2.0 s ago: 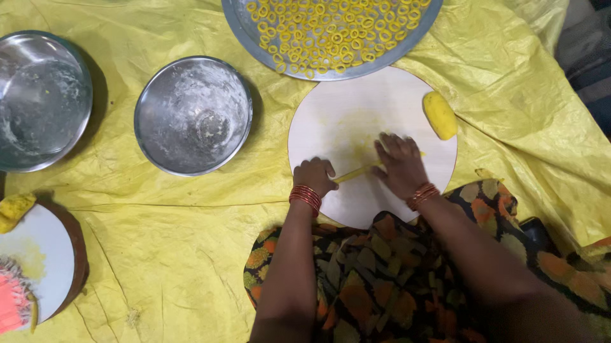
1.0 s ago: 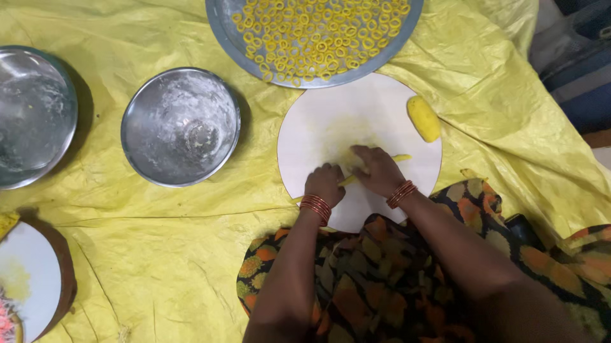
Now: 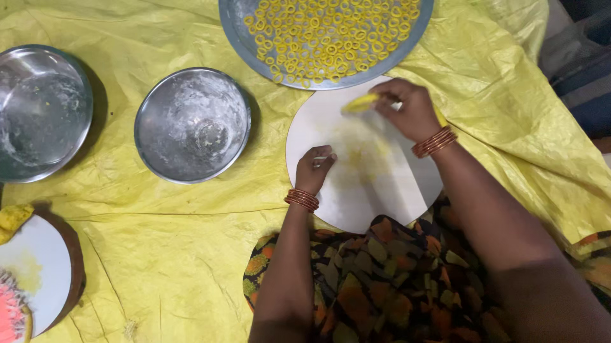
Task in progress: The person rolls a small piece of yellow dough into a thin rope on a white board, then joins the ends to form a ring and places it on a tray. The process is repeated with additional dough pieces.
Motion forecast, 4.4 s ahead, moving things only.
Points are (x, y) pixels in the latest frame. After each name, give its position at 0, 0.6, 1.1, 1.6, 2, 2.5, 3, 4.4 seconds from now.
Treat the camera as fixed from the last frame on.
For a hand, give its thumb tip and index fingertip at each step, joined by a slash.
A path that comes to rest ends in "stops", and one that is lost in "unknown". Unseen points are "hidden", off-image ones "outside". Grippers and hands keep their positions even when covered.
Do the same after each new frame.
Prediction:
long yellow dough rope: (363, 102) (383, 103) stops
left hand: (335, 157)/(329, 150) (327, 151)/(322, 146) (324, 157)/(303, 143) (330, 164)/(306, 145) (333, 183)/(314, 149) (332, 182)/(313, 148) (332, 181)/(313, 148) (376, 168)/(358, 142)
right hand: (376, 107)/(376, 94) (389, 177)/(385, 154) (351, 193)/(359, 159) (339, 187)/(356, 152) (346, 196)/(357, 165) (347, 203)/(360, 171) (342, 196)/(354, 164) (380, 168)/(391, 144)

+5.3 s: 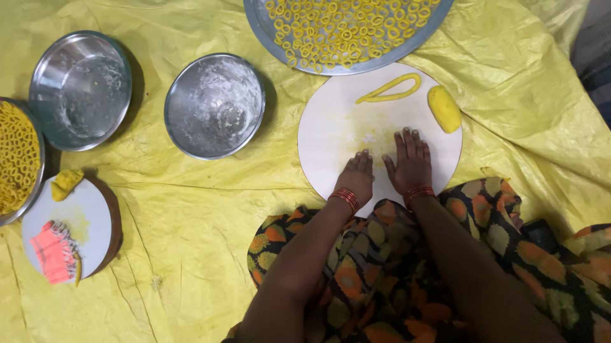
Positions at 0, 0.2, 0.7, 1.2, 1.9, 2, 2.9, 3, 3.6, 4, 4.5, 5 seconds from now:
left hand: (372, 177)/(369, 156) (374, 186)/(368, 163) (370, 149)/(362, 126) (367, 186)/(366, 164) (383, 150)/(375, 124) (384, 154)/(376, 127) (396, 159)/(385, 126) (396, 155)/(385, 120) (377, 195)/(366, 159) (392, 154)/(374, 120) (368, 206)/(354, 170) (385, 144)/(361, 110)
right hand: (386, 157)/(399, 133) (386, 156)/(399, 133) (383, 156)/(397, 133) (383, 157)/(398, 134) (392, 156)/(405, 133) (395, 155)/(407, 133) (398, 154)/(411, 132) (399, 154)/(412, 133) (402, 155)/(415, 135) (398, 157)/(411, 135) (398, 159)/(412, 137) (395, 160)/(408, 139)

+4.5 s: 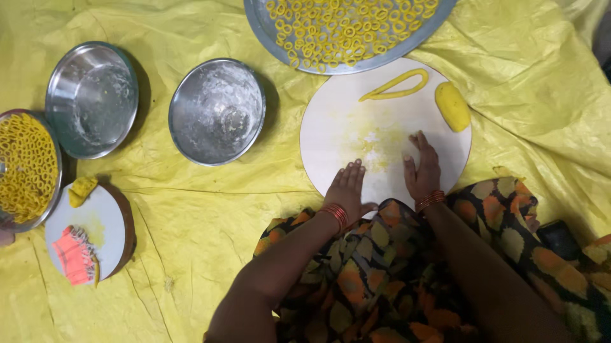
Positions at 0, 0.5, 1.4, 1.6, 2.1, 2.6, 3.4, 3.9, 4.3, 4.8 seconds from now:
left hand: (377, 205)/(362, 167) (394, 139)/(368, 104) (384, 163)/(360, 126) (396, 136)/(368, 100) (388, 184)/(366, 144) (389, 177)/(369, 137) (375, 192)/(364, 154) (370, 171)/(354, 167) (364, 165)/(360, 162) (360, 163)/(361, 160)

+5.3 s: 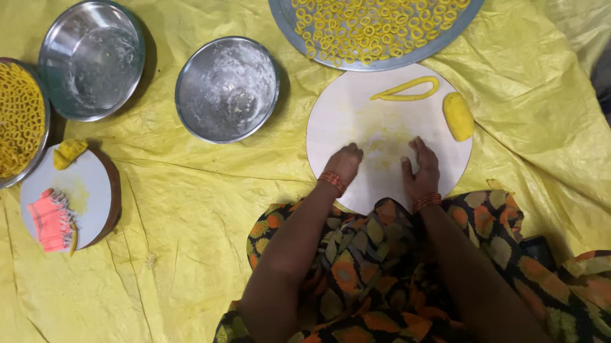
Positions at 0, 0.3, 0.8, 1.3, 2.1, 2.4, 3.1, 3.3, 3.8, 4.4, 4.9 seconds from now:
left hand: (356, 159)/(357, 159) (353, 152)/(360, 149) (359, 156)/(363, 154) (313, 139)/(301, 131) (312, 143)/(305, 130) (314, 143)/(303, 131) (312, 143)/(301, 132) (315, 139)/(304, 130) (310, 141)/(305, 131) (318, 136)/(301, 126) (318, 139)/(300, 131)
right hand: (405, 159)/(418, 137) (406, 159)/(419, 137) (369, 159)/(372, 149) (383, 147)/(382, 143) (358, 151)/(372, 118) (350, 154)/(367, 123) (342, 146)/(358, 113) (338, 184)/(352, 151) (357, 134)/(361, 106) (359, 157)/(370, 127) (367, 182)/(369, 159)

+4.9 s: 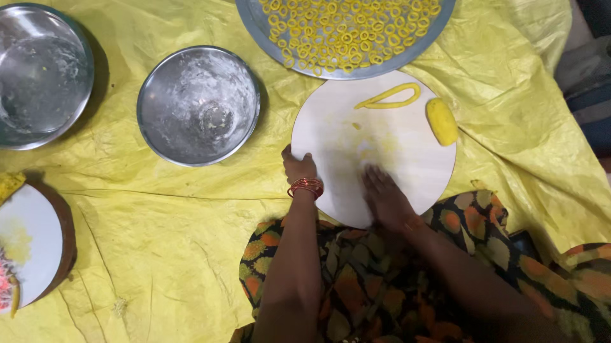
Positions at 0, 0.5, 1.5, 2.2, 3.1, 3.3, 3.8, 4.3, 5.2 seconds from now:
left hand: (309, 155)/(289, 147) (313, 133)/(297, 126) (358, 150)/(358, 129) (317, 127)/(322, 141) (309, 135)/(313, 134) (310, 135)/(314, 135) (353, 163)/(354, 158) (336, 166)/(342, 163) (318, 132)/(321, 128)
right hand: (366, 197)/(365, 173) (367, 157)/(371, 155) (395, 132)/(358, 135) (357, 126)/(359, 120) (374, 142)/(376, 142) (363, 136)/(364, 136) (373, 174)/(373, 168) (353, 182)/(351, 173) (390, 108)/(384, 97)

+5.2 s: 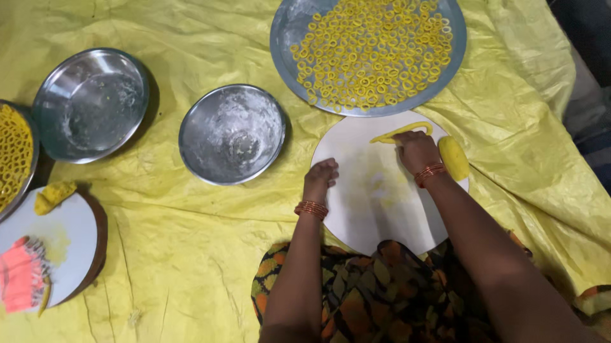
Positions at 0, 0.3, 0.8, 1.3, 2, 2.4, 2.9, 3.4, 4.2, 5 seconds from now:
long yellow dough rope: (405, 131) (396, 133) (382, 176) (382, 180) (382, 140) (371, 125) (386, 122) stops
short yellow dough rope: hidden hidden hidden hidden (346, 173) (339, 179) (338, 177) (338, 174) (345, 173) (387, 187)
yellow dough lump: (454, 157) (454, 157) (454, 157) (454, 157) (454, 157) (454, 157) (453, 157) (431, 125) (439, 132) (439, 132)
left hand: (332, 167)/(334, 163) (332, 169)/(335, 166) (358, 186)/(355, 177) (377, 194)/(373, 183) (346, 163)/(351, 160) (341, 165)/(345, 163) (340, 159)/(345, 161) (337, 159)/(339, 153) (332, 162)/(336, 159) (421, 292)/(430, 275)
right hand: (400, 148)/(395, 138) (387, 159)/(382, 151) (390, 173)/(374, 168) (384, 187)/(380, 178) (387, 145)/(382, 136) (404, 110)/(400, 105) (439, 146)/(457, 131) (426, 139)/(437, 109) (363, 192)/(360, 185) (390, 210)/(404, 178)

